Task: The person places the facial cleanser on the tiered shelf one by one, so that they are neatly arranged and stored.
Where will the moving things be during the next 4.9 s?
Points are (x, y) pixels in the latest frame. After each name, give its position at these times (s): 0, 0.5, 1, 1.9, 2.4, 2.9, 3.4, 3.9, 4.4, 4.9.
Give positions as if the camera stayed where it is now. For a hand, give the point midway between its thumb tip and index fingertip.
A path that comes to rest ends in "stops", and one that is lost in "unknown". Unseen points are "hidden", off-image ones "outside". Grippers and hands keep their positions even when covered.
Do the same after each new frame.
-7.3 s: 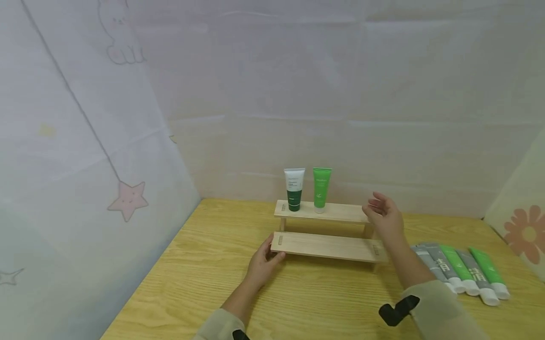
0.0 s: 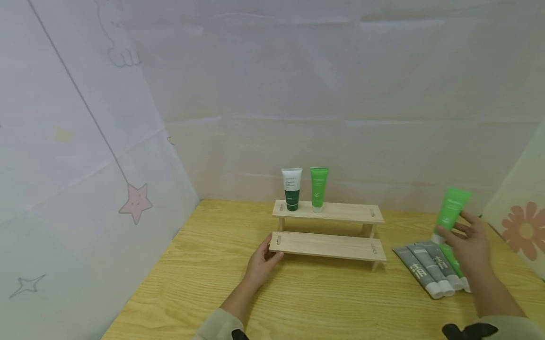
green cleanser tube with white cap: hidden (427, 205) (406, 196) (372, 192) (358, 191) (348, 191) stops

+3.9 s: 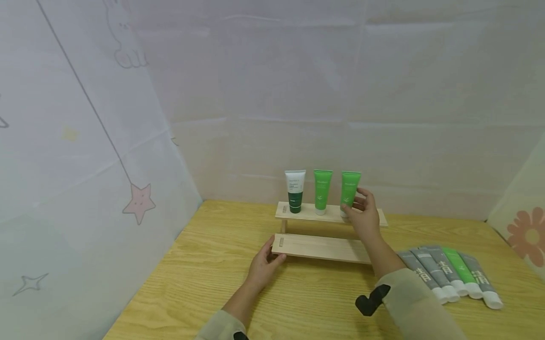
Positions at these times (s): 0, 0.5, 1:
right hand: (340, 196) (352, 197) (371, 201)

